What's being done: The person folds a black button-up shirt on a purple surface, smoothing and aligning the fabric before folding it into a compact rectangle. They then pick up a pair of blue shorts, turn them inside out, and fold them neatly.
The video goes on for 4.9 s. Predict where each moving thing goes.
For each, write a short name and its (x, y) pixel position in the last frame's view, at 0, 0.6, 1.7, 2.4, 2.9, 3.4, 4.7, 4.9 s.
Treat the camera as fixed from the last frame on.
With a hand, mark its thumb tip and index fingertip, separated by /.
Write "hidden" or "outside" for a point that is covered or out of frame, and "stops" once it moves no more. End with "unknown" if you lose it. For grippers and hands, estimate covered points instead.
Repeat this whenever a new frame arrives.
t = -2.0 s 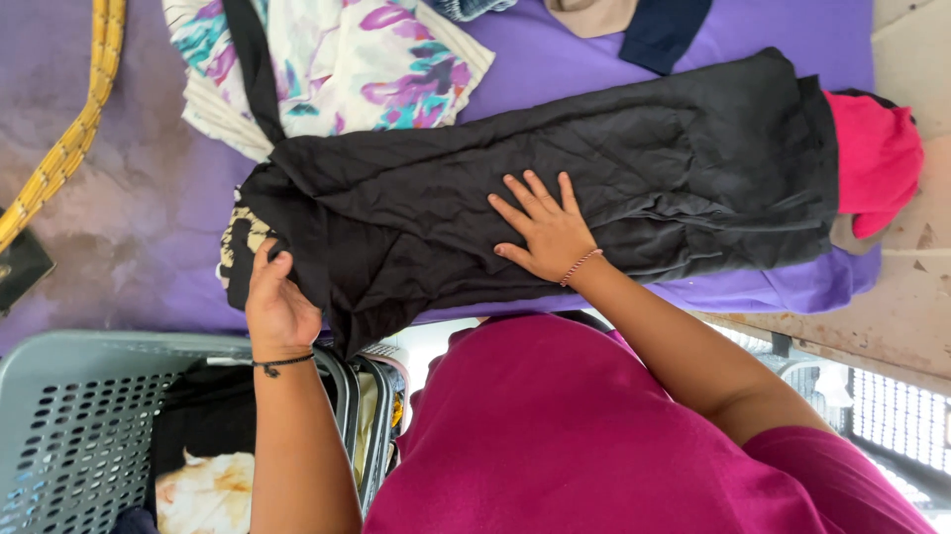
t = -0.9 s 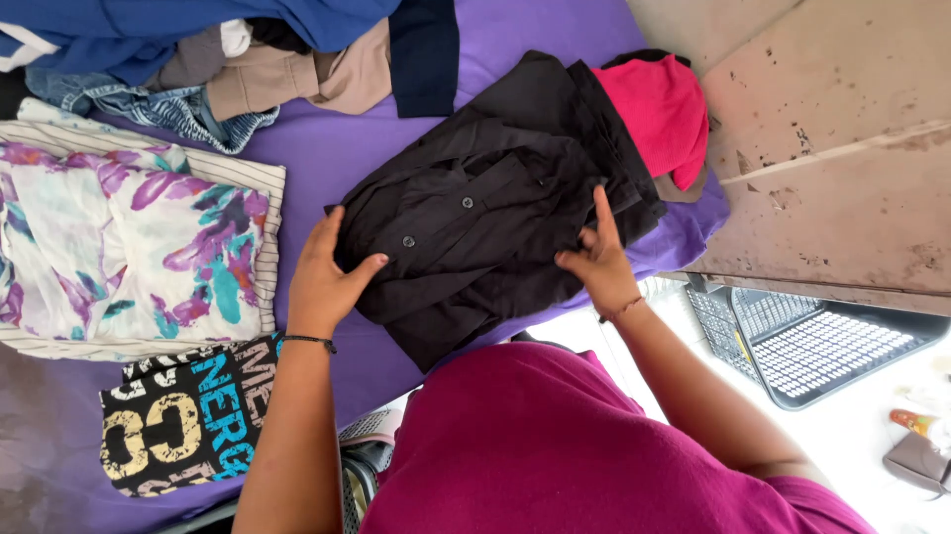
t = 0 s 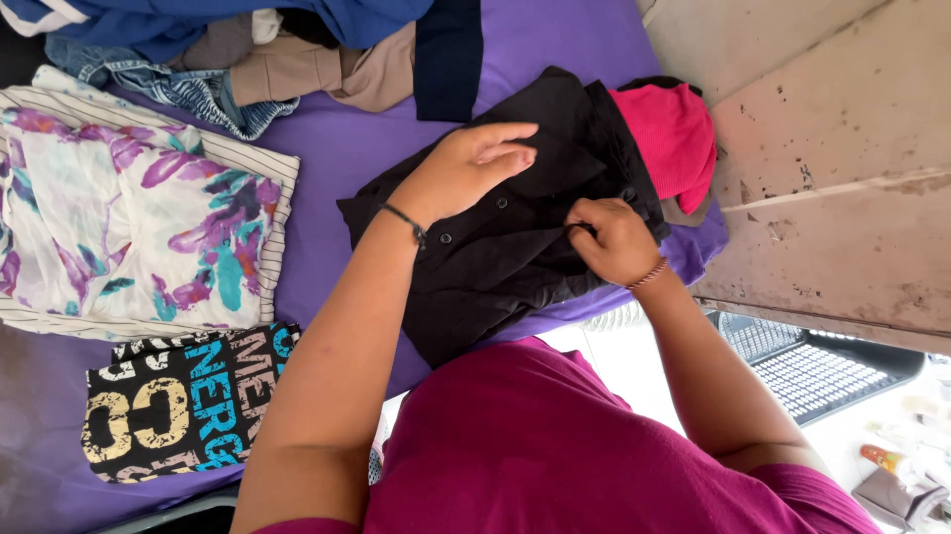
black button-up shirt: (498, 223) (497, 206) (508, 212) (507, 216) (505, 208) (501, 195) (507, 206) (507, 203)
left hand: (521, 157)/(529, 124) (465, 219)/(461, 167) (489, 246)/(471, 192) (484, 277)/(470, 212) (481, 273)/(463, 206) (486, 269)/(463, 208) (472, 274)/(464, 213) (472, 274)/(464, 213)
right hand: (569, 232)/(568, 223) (537, 158)/(536, 140) (636, 156)/(619, 139) (556, 249)/(553, 216) (528, 195)/(523, 181) (602, 6)/outside (559, 219)/(553, 186) (565, 189)/(552, 178)

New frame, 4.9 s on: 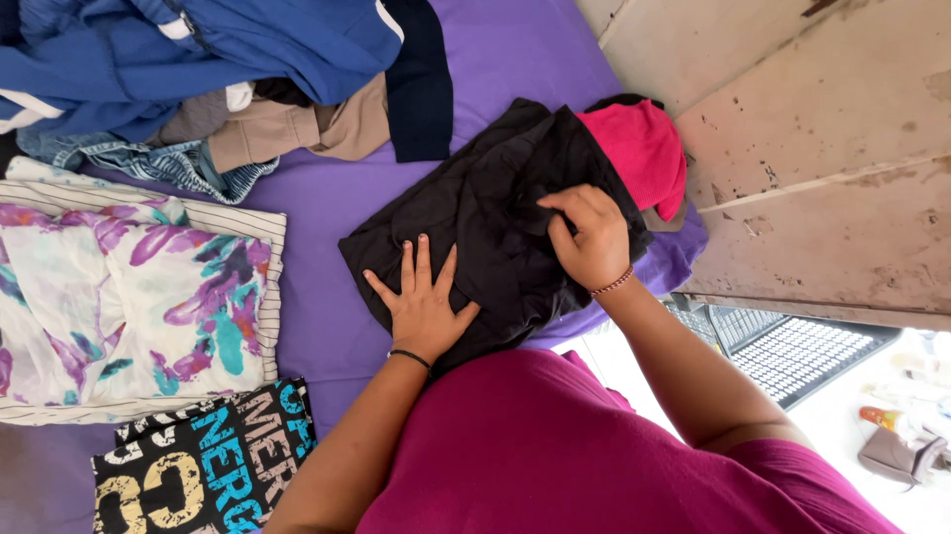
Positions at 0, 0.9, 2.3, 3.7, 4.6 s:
black button-up shirt: (498, 234) (509, 241) (426, 256) (410, 236) (428, 259)
left hand: (471, 304)/(456, 247) (421, 247)/(386, 201) (390, 346)/(366, 333) (379, 196)/(386, 187) (376, 340)/(355, 312)
right hand: (552, 216)/(539, 208) (577, 321)/(567, 314) (503, 280)/(520, 238) (437, 182)/(450, 188) (512, 284)/(504, 257)

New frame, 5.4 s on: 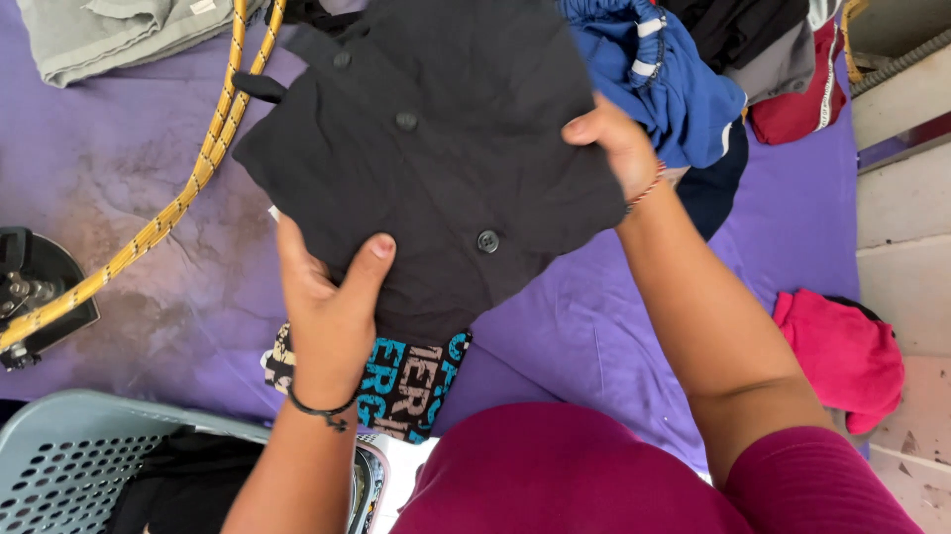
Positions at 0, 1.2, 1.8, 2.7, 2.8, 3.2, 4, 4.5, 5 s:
black button-up shirt: (431, 156) (428, 184) stops
blue shorts with white trim: (654, 82) (582, 90) (581, 215) (703, 304) (681, 298) (611, 293) (607, 296) (605, 303) (611, 320)
left hand: (387, 240)/(323, 173) (501, 335)/(491, 301) (572, 333)/(567, 310) (593, 311)/(567, 320) (565, 337)/(547, 348) (576, 360)/(571, 353) (741, 330)/(722, 315) (706, 332)/(715, 310) (669, 336)/(680, 317)
right hand: (566, 142)/(532, 87) (661, 173)/(649, 147) (678, 386)/(665, 379) (922, 353)/(939, 365) (899, 349)/(911, 363) (732, 400)/(735, 386) (721, 348)/(733, 317) (722, 351)/(733, 317) (730, 350)/(738, 306)

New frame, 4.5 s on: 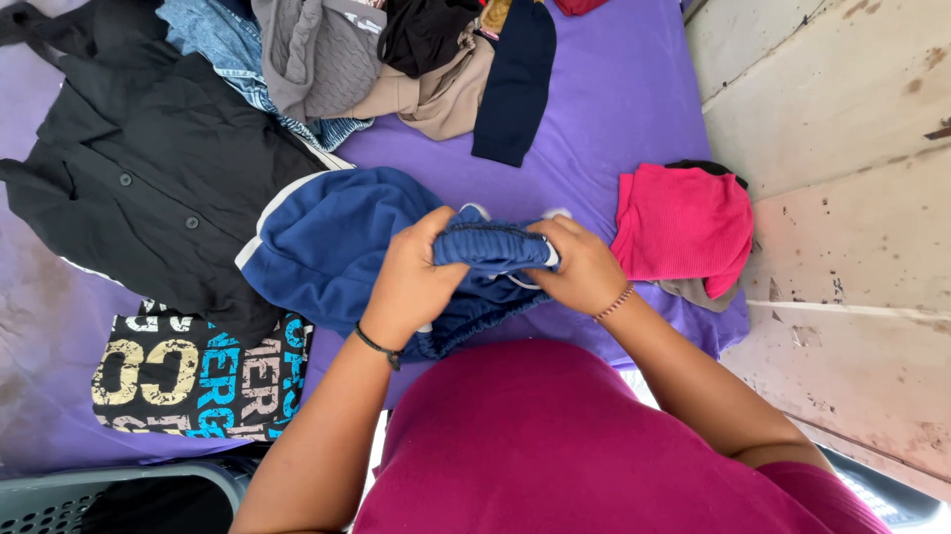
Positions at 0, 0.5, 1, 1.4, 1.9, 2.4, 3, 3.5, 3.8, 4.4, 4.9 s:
blue shorts with white trim: (398, 255) (417, 269) (427, 268) (517, 202) (489, 212) (489, 218) (471, 240) (475, 246) (467, 250) (450, 241) (461, 239)
left hand: (474, 259)/(477, 234) (458, 272)/(470, 248) (469, 258)/(481, 233) (396, 181)/(365, 159) (461, 254)/(433, 266) (418, 255)/(405, 229) (424, 273)/(414, 269) (410, 281)/(405, 252) (374, 285)/(388, 254) (364, 250)/(337, 236) (418, 256)/(417, 244)
right hand: (526, 269)/(524, 231) (522, 268)/(520, 218) (503, 268)/(502, 230) (716, 105)/(712, 105) (480, 270)/(473, 269) (456, 258)/(444, 232) (528, 222)/(527, 210) (480, 262)/(466, 238) (479, 262)/(474, 254) (534, 232)/(536, 210) (483, 287)/(469, 268)

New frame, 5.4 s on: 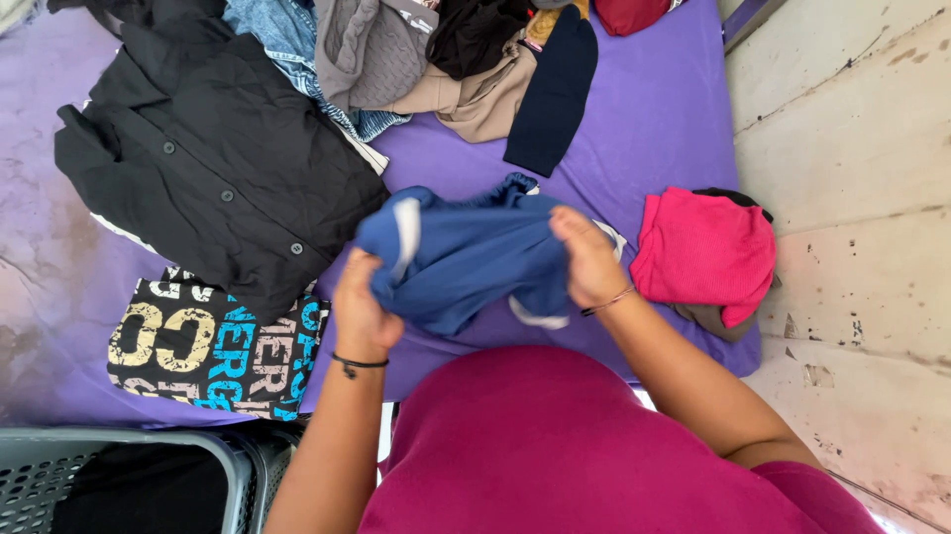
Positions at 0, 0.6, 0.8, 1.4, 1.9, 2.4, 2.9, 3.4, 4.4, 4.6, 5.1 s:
blue shorts with white trim: (473, 255) (483, 251) (484, 252) (481, 232) (514, 229) (470, 261) (502, 235) (464, 239) (550, 121) (515, 180) (513, 212)
left hand: (384, 250)/(391, 232) (431, 294)/(435, 289) (430, 269)/(431, 262) (452, 318)/(426, 277) (330, 267)/(321, 274) (412, 283)/(390, 250) (352, 282)/(344, 244) (244, 211)/(208, 161) (227, 92)/(238, 2) (336, 240)/(367, 202) (377, 289)/(385, 257)
right hand: (563, 224)/(556, 224) (504, 261)/(495, 242) (483, 262)/(474, 246) (517, 286)/(544, 235) (665, 141)/(649, 118) (486, 260)/(472, 242) (645, 190)/(627, 169) (707, 227)/(676, 208) unknown

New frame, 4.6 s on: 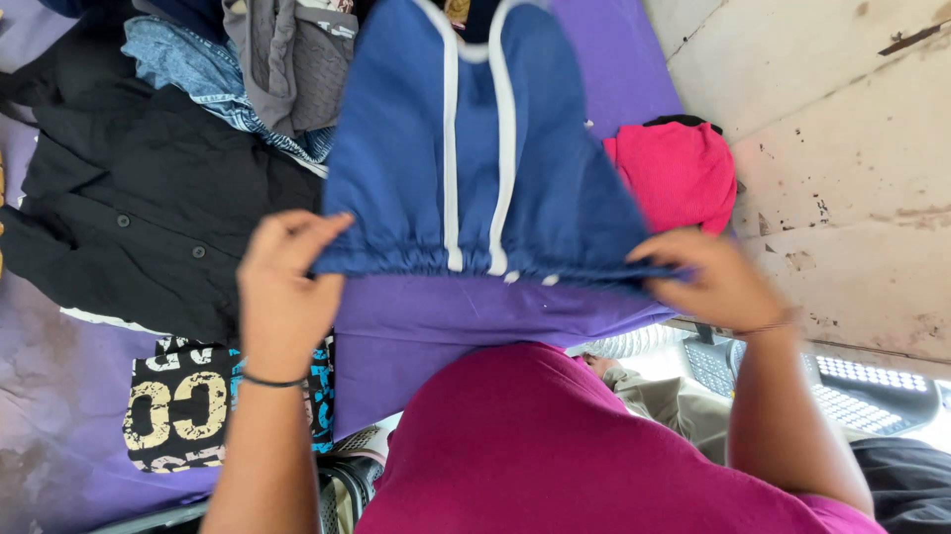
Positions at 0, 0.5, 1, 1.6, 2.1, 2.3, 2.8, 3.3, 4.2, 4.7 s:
blue shorts with white trim: (478, 156) (484, 189) (502, 249) (512, 243) (494, 217) (493, 219) (494, 220) (494, 201) (490, 222) (487, 225)
left hand: (325, 260)/(345, 214) (374, 300)/(373, 267) (392, 267)/(382, 248) (461, 156)/(451, 126) (381, 123)/(384, 124) (389, 138)/(377, 134) (399, 148)/(396, 147) (393, 117)/(387, 125) (396, 345)/(402, 339) (471, 270)/(464, 220)
right hand: (657, 282)/(646, 256) (596, 280)/(583, 276) (597, 251)/(602, 253) (589, 181)/(577, 141) (559, 92)/(549, 91) (539, 89)/(547, 85) (578, 113)/(577, 112) (573, 123)/(573, 111) (576, 324)/(572, 319) (479, 279)/(479, 228)

